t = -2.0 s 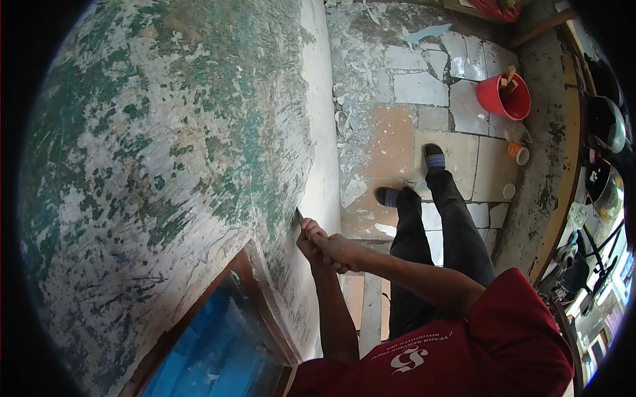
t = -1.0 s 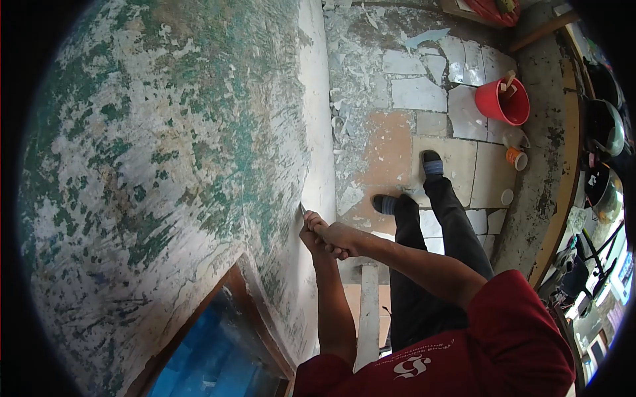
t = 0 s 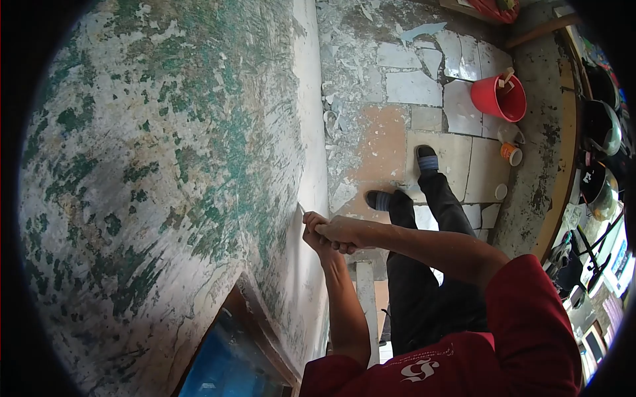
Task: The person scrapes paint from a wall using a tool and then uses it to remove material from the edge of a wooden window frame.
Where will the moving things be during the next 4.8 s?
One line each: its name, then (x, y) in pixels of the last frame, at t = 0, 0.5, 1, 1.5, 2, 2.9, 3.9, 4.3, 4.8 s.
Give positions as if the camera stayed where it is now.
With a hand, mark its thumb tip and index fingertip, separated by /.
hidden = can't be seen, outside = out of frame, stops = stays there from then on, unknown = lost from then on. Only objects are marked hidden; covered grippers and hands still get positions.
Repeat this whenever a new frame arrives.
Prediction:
metal paint scraper with wooden handle: (303, 211) (308, 215) (309, 215) (310, 206) (311, 202) (316, 206) (306, 178) (318, 203) (308, 199)
left hand: (310, 219)/(305, 222) (317, 220)/(311, 221) (314, 220)/(312, 225) (317, 213)/(313, 217) (316, 209)/(313, 214) (317, 206)/(320, 211) (309, 183)/(310, 187) (318, 206)/(322, 210) (309, 202)/(312, 209)
right hand: (320, 228)/(328, 243) (328, 229)/(333, 246) (329, 231)/(335, 248) (329, 223)/(329, 234) (330, 219)/(325, 223) (335, 220)/(339, 237) (321, 195)/(326, 212) (338, 216)/(340, 235) (328, 215)/(334, 230)

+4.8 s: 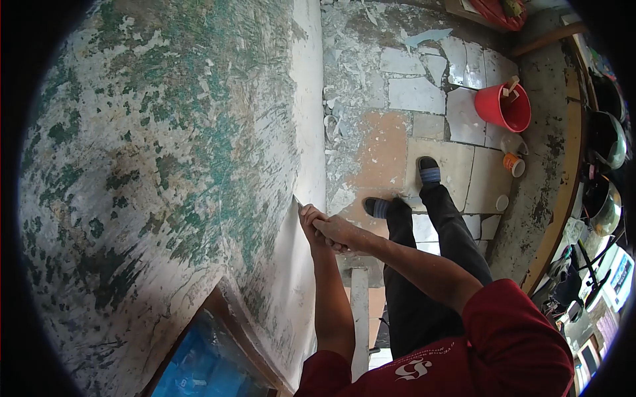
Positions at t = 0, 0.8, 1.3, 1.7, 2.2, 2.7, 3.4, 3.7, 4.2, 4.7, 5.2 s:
metal paint scraper with wooden handle: (299, 205) (301, 204) (301, 205) (297, 198) (301, 185) (299, 188) (300, 189) (300, 187) (302, 185) (300, 202) (301, 195)
left hand: (301, 208)/(303, 215) (304, 206)/(305, 212) (304, 205)/(306, 210) (299, 201)/(302, 208) (301, 191)/(304, 198) (303, 192)/(304, 197) (301, 193)/(304, 198) (301, 191)/(304, 196) (303, 189)/(305, 194) (303, 204)/(306, 212) (303, 208)/(301, 213)
right hand: (317, 223)/(323, 238) (320, 219)/(324, 235) (321, 218)/(324, 234) (318, 213)/(321, 231) (320, 203)/(324, 222) (320, 200)/(323, 217) (320, 205)/(324, 221) (319, 203)/(322, 219) (322, 197)/(330, 216) (323, 215)/(328, 233) (314, 210)/(315, 230)

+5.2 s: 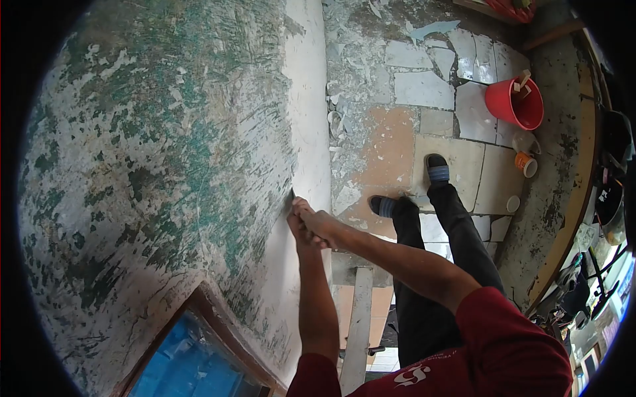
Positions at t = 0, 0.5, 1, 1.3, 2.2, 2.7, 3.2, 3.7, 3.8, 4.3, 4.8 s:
metal paint scraper with wooden handle: (293, 197) (289, 196) (290, 199) (295, 196) (298, 184) (295, 188) (300, 183) (295, 191) (299, 180) (302, 173) (306, 161)
left hand: (297, 209)/(295, 214) (295, 205)/(295, 209) (294, 202)/(294, 208) (299, 203)/(297, 207) (305, 197)/(306, 200) (301, 194)/(299, 198) (302, 194)/(303, 199) (299, 195)/(300, 200) (301, 185)/(301, 191) (306, 179)/(306, 184) (307, 170)/(305, 173)
right hand: (303, 214)/(304, 234) (302, 212)/(305, 232) (308, 212)/(313, 232) (309, 211)/(314, 230) (308, 201)/(315, 220) (311, 201)/(317, 219) (314, 201)/(321, 221) (312, 201)/(318, 221) (312, 193)/(315, 211) (319, 186)/(324, 203) (315, 173)/(316, 184)

